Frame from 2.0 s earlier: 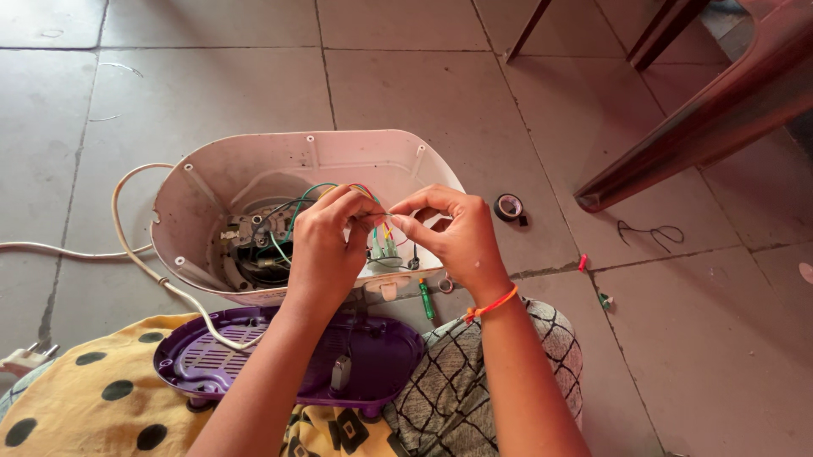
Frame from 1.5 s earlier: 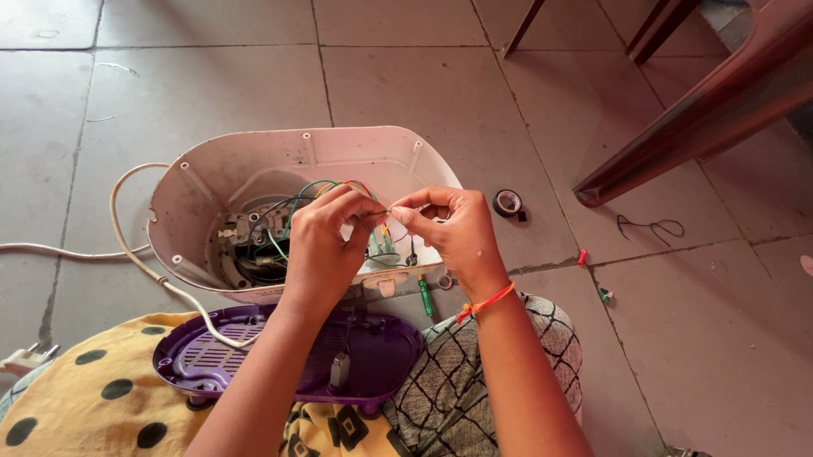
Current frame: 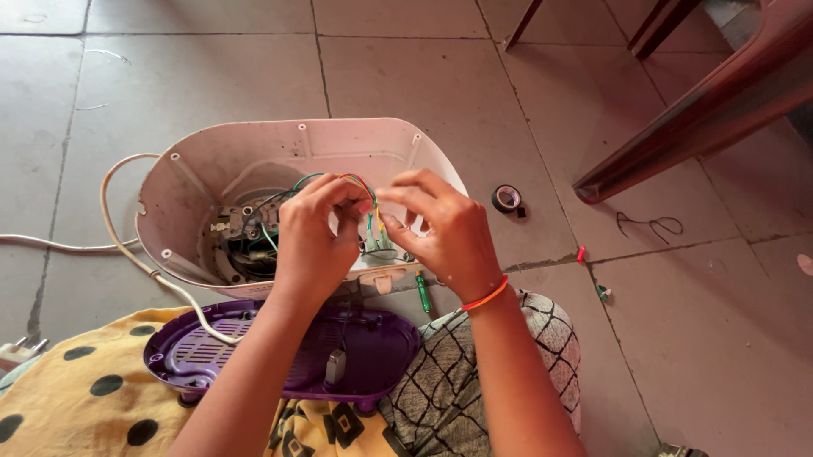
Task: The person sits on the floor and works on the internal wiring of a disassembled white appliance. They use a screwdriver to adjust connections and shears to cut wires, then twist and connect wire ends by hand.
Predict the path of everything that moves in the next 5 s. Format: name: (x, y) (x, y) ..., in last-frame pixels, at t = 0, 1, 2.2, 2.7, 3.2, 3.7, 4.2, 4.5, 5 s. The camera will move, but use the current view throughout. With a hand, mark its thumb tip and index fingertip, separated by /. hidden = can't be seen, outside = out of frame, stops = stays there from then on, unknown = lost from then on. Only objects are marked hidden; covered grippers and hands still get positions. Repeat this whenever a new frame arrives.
thin black wire: (366, 208) (380, 204) (380, 207) (383, 207) (381, 214) (385, 208) (389, 212) (396, 214) (401, 215)
left hand: (353, 209)/(361, 201) (359, 215)/(368, 205) (365, 218)/(370, 208) (367, 218)/(374, 208) (374, 220)/(373, 212) (369, 219)/(372, 210) (378, 219)/(377, 214) (386, 220)/(385, 213) (386, 223)/(389, 214)
right hand: (384, 219)/(382, 197) (389, 202)/(389, 203) (393, 208)/(391, 203) (398, 209)/(393, 197) (392, 211)/(394, 201) (398, 208)/(392, 199) (396, 208)/(403, 203) (406, 209)/(411, 204) (403, 209)/(418, 206)

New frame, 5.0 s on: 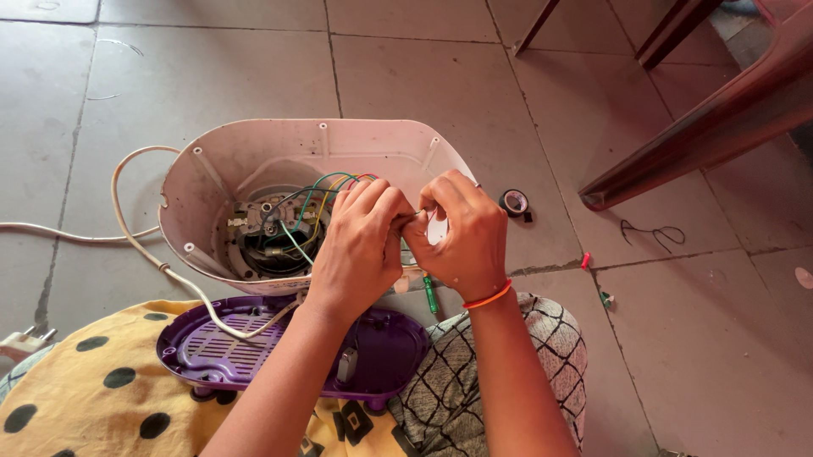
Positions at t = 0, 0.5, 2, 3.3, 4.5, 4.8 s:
thin black wire: (413, 216) (414, 211) (397, 210) (404, 208) (402, 210) (394, 204)
left hand: (397, 224)/(402, 215) (397, 226)/(402, 213) (386, 215)/(390, 206) (397, 215)/(394, 211) (400, 217)/(395, 214) (392, 210)/(386, 206)
right hand: (415, 210)/(430, 207) (427, 208)/(428, 207) (516, 163)/(513, 163) (412, 209)/(417, 204) (411, 211)/(419, 207) (402, 210)/(411, 205)

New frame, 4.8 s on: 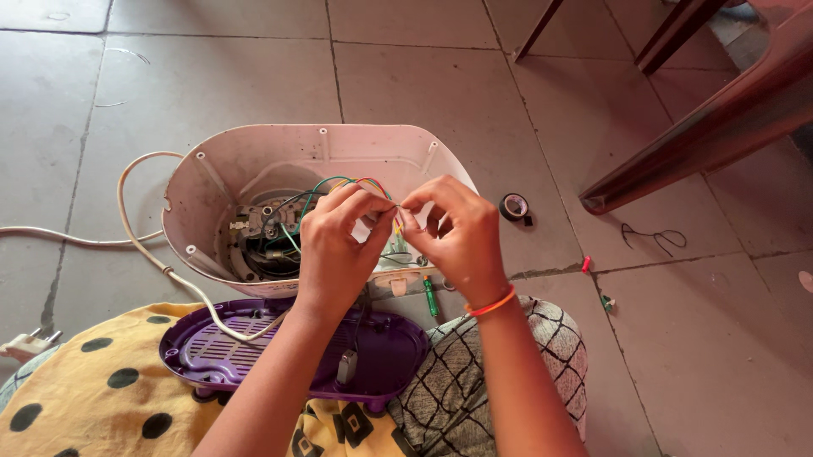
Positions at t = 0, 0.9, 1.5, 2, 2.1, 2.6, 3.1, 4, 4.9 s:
thin black wire: (394, 207) (402, 216) (403, 218) (411, 222) (410, 222) (397, 217) (396, 207) (396, 208) (386, 216)
left hand: (392, 213)/(386, 210) (397, 220)/(397, 216) (396, 222)/(395, 219) (399, 228)/(402, 225) (400, 230)/(405, 224) (386, 220)/(389, 217) (389, 214)/(394, 204) (397, 211)/(391, 207) (388, 225)/(382, 193)
right hand: (403, 214)/(411, 208) (420, 225)/(420, 218) (411, 225)/(420, 219) (423, 226)/(431, 219) (425, 225)/(433, 219) (535, 186)/(538, 189) (452, 184)/(446, 182) (457, 195)/(463, 192) (411, 220)/(422, 220)

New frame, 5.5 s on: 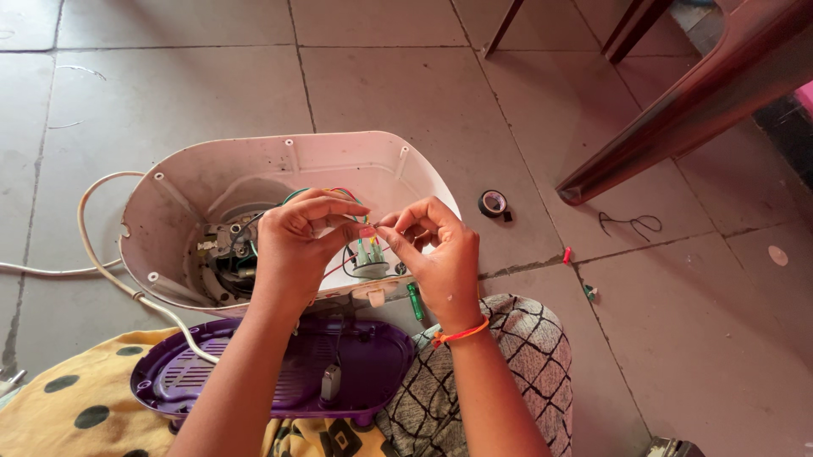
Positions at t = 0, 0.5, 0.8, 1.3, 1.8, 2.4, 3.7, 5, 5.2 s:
thin black wire: (365, 223) (344, 214) (358, 212) (364, 245) (387, 269) (384, 273) (380, 278) (394, 279) (395, 281)
thin white wire: (376, 227) (386, 220) (414, 209) (375, 235) (404, 268) (403, 271) (401, 275) (385, 303) (382, 306)
left hand: (367, 232)/(365, 211) (344, 213)/(341, 206) (345, 228)/(347, 209) (350, 257)/(355, 241) (380, 246)/(377, 235) (384, 238)/(388, 235) (380, 251)/(365, 239) (390, 284)/(372, 244) (396, 284)/(377, 237)
right hand: (383, 229)/(401, 232) (394, 220)/(402, 217) (431, 215)/(428, 197) (399, 229)/(384, 222) (415, 239)/(410, 229) (417, 246)/(411, 234) (408, 250)/(397, 243) (416, 276)/(406, 262) (419, 282)/(406, 269)

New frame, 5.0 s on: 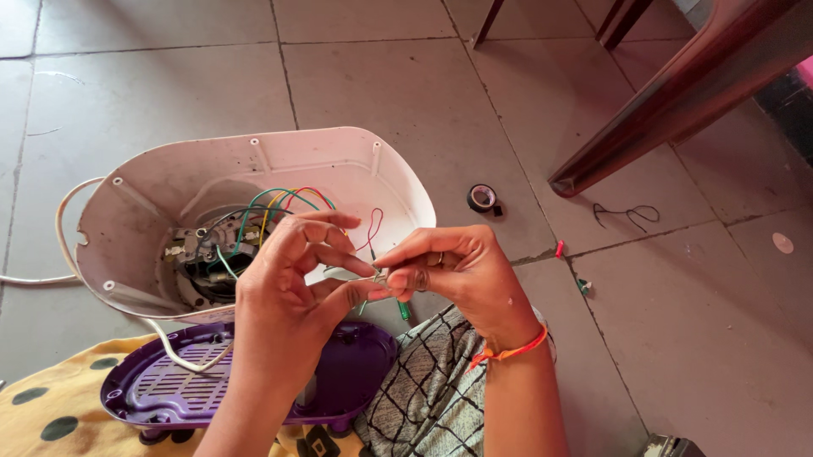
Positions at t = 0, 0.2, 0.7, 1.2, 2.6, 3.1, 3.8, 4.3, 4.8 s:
thin black wire: (373, 279) (374, 281) (371, 285) (372, 283) (389, 263) (394, 260) (356, 273) (326, 280) (323, 284)
thin white wire: (365, 305) (361, 308) (357, 311) (363, 309) (393, 271) (397, 269) (353, 286) stops
left hand: (369, 285)/(349, 245) (375, 285)/(352, 237) (370, 287)/(352, 239) (372, 287)/(350, 238) (377, 274)/(381, 255) (371, 292)/(392, 250) (338, 280)/(346, 265) (330, 254)/(336, 252) (334, 255)/(337, 256)
right hand: (398, 276)/(387, 261) (400, 282)/(387, 269) (397, 292)/(386, 275) (398, 289)/(386, 275) (416, 266)/(403, 258) (408, 263)/(400, 259) (370, 278)/(366, 265) (362, 256)/(355, 236) (361, 265)/(356, 247)

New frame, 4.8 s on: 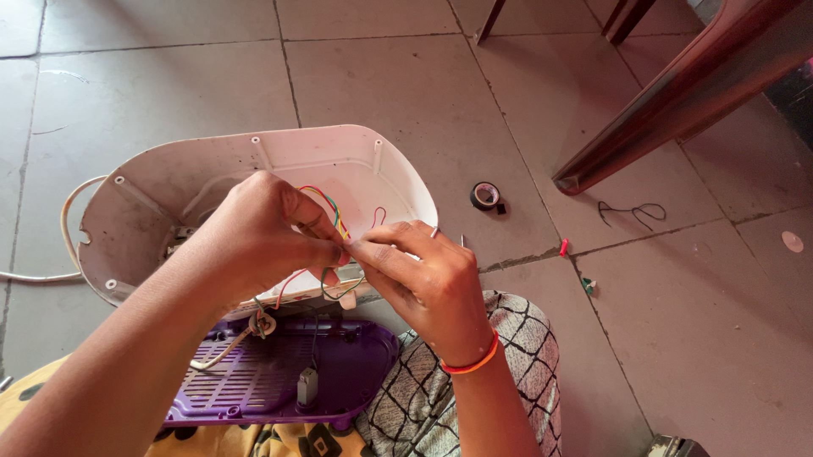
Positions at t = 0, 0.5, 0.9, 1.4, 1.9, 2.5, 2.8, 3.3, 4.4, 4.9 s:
thin black wire: (324, 282) (351, 264) (340, 270) (326, 277) (315, 284) (312, 275) (310, 270) (309, 281) (293, 282) hidden
thin white wire: (352, 286) (351, 280) (361, 275) (355, 282) (343, 288) (368, 275) (340, 282) (339, 288) (322, 288) (323, 259)
left hand: (335, 253)/(339, 254) (333, 266)/(340, 256) (344, 262)/(343, 268) (338, 245)/(342, 240) (329, 258)/(327, 253) (343, 259)/(342, 255) (328, 240)/(323, 234) (326, 256)/(323, 257) (321, 264)/(309, 269) (308, 253)/(310, 248)
right hand: (362, 263)/(357, 245) (363, 261)/(362, 256) (364, 255)/(361, 261) (366, 253)/(351, 232) (353, 258)/(356, 246) (370, 244)/(363, 249) (372, 237)/(374, 210) (348, 253)/(347, 240) (339, 272)/(332, 255) (331, 256)/(332, 248)

